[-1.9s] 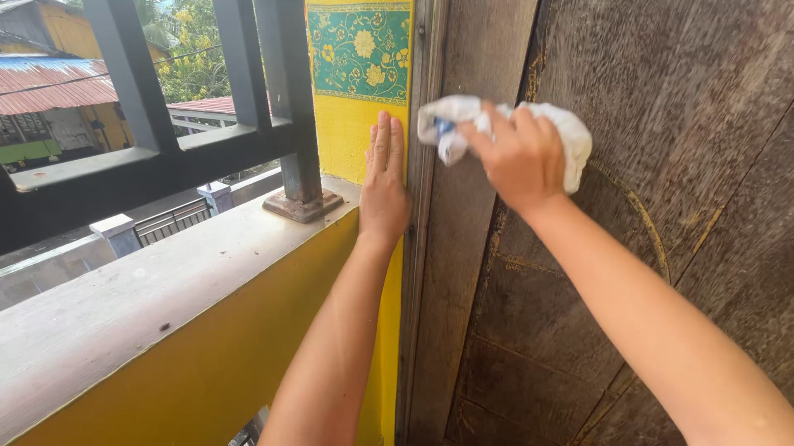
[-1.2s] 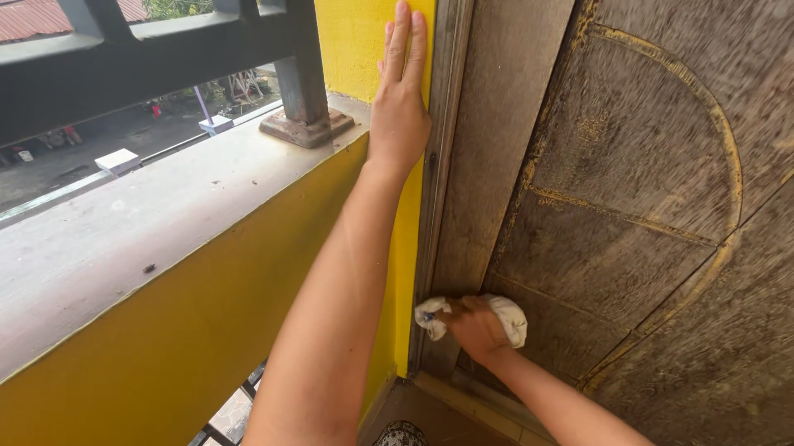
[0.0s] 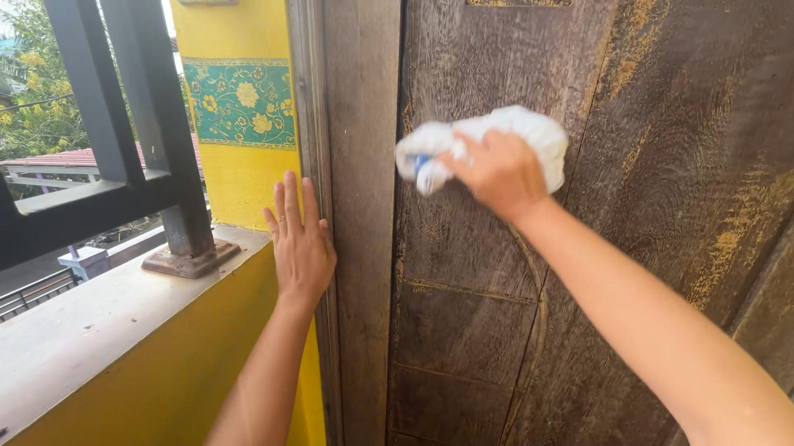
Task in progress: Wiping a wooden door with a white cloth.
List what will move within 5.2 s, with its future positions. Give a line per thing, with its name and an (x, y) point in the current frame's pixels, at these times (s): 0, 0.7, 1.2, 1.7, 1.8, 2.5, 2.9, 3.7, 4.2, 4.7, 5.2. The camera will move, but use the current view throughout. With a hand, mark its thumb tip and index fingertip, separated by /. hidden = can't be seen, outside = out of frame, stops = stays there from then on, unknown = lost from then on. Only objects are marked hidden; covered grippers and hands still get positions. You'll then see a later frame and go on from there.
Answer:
white cloth with blue print: (484, 145) (503, 127) (530, 322) (648, 144) (608, 266) (628, 349) (637, 387) (688, 311) outside (740, 415) outside
left hand: (319, 220)/(303, 180) (347, 236)/(336, 200) (353, 233)/(342, 197) (359, 235)/(345, 200) (362, 234)/(348, 199) (377, 228)/(355, 195) (531, 240)/(528, 200) (535, 255)/(527, 218) (538, 266)/(527, 229) (528, 291)/(511, 257) (524, 301)/(508, 268)
right hand: (444, 159)/(448, 148) (464, 164)/(474, 135) (507, 336)/(506, 325) (614, 183)/(614, 168) (577, 284)/(590, 269) unknown

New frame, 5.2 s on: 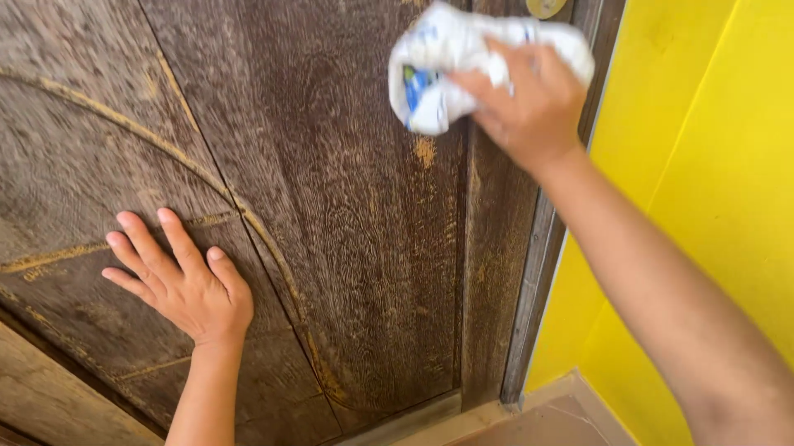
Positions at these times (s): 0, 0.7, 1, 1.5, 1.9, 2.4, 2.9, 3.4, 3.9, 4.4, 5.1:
white cloth with blue print: (481, 62) (477, 264) (473, 238) (467, 315) (429, 192) (415, 356) (362, 266) (343, 342) (293, 313) (255, 316) (281, 439)
left hand: (209, 246)/(162, 209) (241, 323)/(203, 300) (249, 337)/(211, 315) (248, 349)/(217, 326) (244, 356)/(210, 335) (233, 376)/(207, 350) (214, 395)/(189, 367) (197, 405)/(178, 373) (193, 415)/(174, 383) (163, 436)/(137, 405) outside/(118, 435)
right hand: (468, 90)/(452, 77) (472, 278)/(465, 253) (467, 250)/(465, 244) (460, 323)/(458, 309) (426, 217)/(418, 202) (408, 363)/(394, 358) (356, 284)/(363, 265) (335, 355)/(320, 337) (280, 331)/(290, 310) (242, 335)/(238, 304) outside

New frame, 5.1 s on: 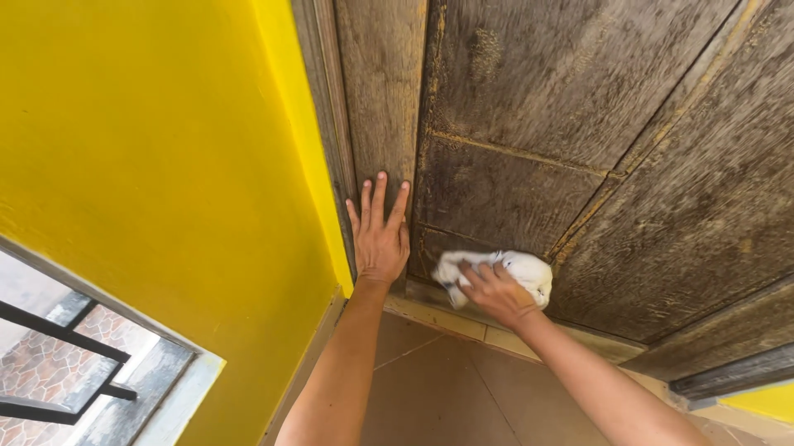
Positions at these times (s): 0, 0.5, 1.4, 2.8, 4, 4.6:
white cloth with blue print: (493, 275) (555, 38) hidden (404, 303) (519, 333) (509, 323)
left hand: (399, 219)/(406, 182) (383, 224)/(386, 187) (371, 256)/(375, 220) (340, 247)/(328, 212) (404, 234)/(389, 206) (425, 225)/(394, 199)
right hand: (475, 279)/(464, 270) (525, 45)/(531, 20) unknown

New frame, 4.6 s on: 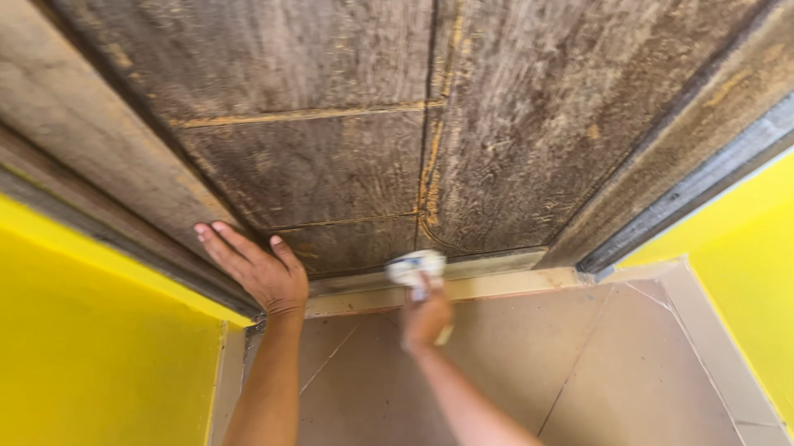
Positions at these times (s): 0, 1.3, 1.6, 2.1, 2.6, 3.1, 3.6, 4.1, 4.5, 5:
white cloth with blue print: (419, 279) (341, 325) (527, 279) (458, 290) (525, 269) (552, 267) (666, 168) (600, 243) outside (701, 137)
left hand: (271, 233)/(214, 221) (279, 232)/(226, 220) (276, 229)/(223, 218) (279, 228)/(220, 221) (279, 227)/(223, 227) (292, 226)/(232, 226) (489, 190)/(475, 146) (527, 149)/(538, 107) (526, 150)/(545, 108) (527, 158)/(550, 111)
right hand: (418, 291)/(426, 269) (349, 284)/(337, 280) (517, 267)/(502, 256) (485, 276)/(487, 280) (548, 256)/(557, 266) (576, 252)/(585, 261) (677, 159)/(710, 160) (610, 229)/(629, 230) outside (700, 147)/(699, 128)

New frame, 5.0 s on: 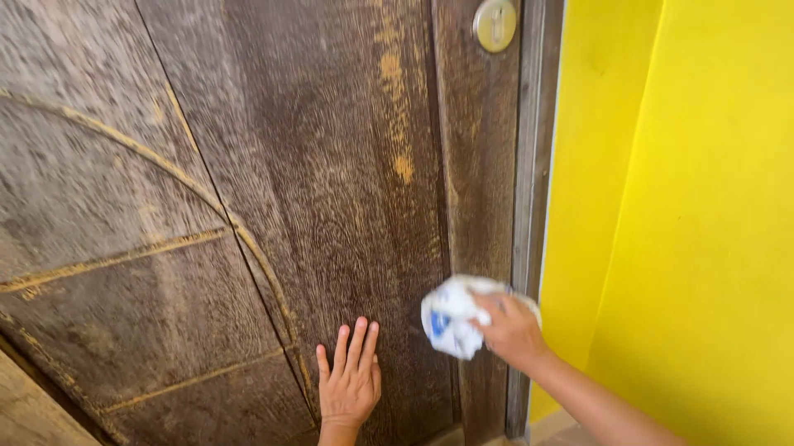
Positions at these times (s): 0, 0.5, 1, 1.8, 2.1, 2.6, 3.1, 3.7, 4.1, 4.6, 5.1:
white cloth with blue print: (471, 315) (458, 150) (461, 163) (464, 247) (462, 102) (465, 318) (458, 93) (459, 331) (421, 152) (409, 397) (365, 220)
left hand: (372, 358)/(371, 324) (367, 356)/(366, 324) (368, 355)/(367, 323) (367, 358)/(364, 322) (365, 358)/(362, 323) (368, 367)/(362, 332) (367, 370)/(361, 338) (362, 380)/(358, 347) (331, 405)/(328, 369) (315, 414)/(311, 378) outside/(237, 414)
right hand: (476, 320)/(466, 310) (469, 185)/(451, 144) (474, 194)/(460, 153) (467, 262)/(461, 237) (465, 136)/(449, 90) (467, 327)/(453, 315) (465, 121)/(444, 87) (447, 339)/(444, 324) (430, 171)/(407, 140) (400, 408)/(398, 392) (380, 227)/(377, 198)

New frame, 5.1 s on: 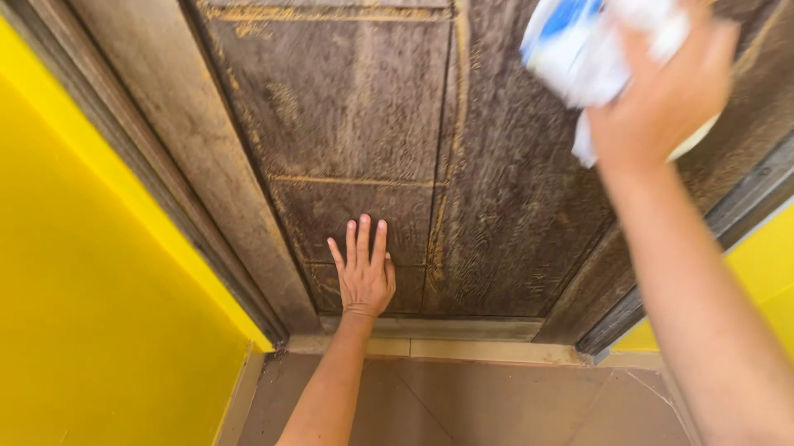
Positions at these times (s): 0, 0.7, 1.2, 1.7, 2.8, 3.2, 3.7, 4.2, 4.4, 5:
white cloth with blue print: (608, 59) (451, 300) (425, 300) (400, 301) (379, 294) (328, 132) (363, 303) outside (173, 59) outside
left hand: (385, 254)/(381, 221) (342, 268)/(333, 235) (329, 271)/(320, 237) (321, 273)/(312, 236) (300, 284)/(290, 241) (278, 284)/(260, 243) (267, 282)/(245, 238) (285, 241)/(251, 213) (286, 229)/(241, 203) (321, 113)/(273, 64)
right hand: (620, 75)/(646, 29) (434, 305)/(428, 287) unknown

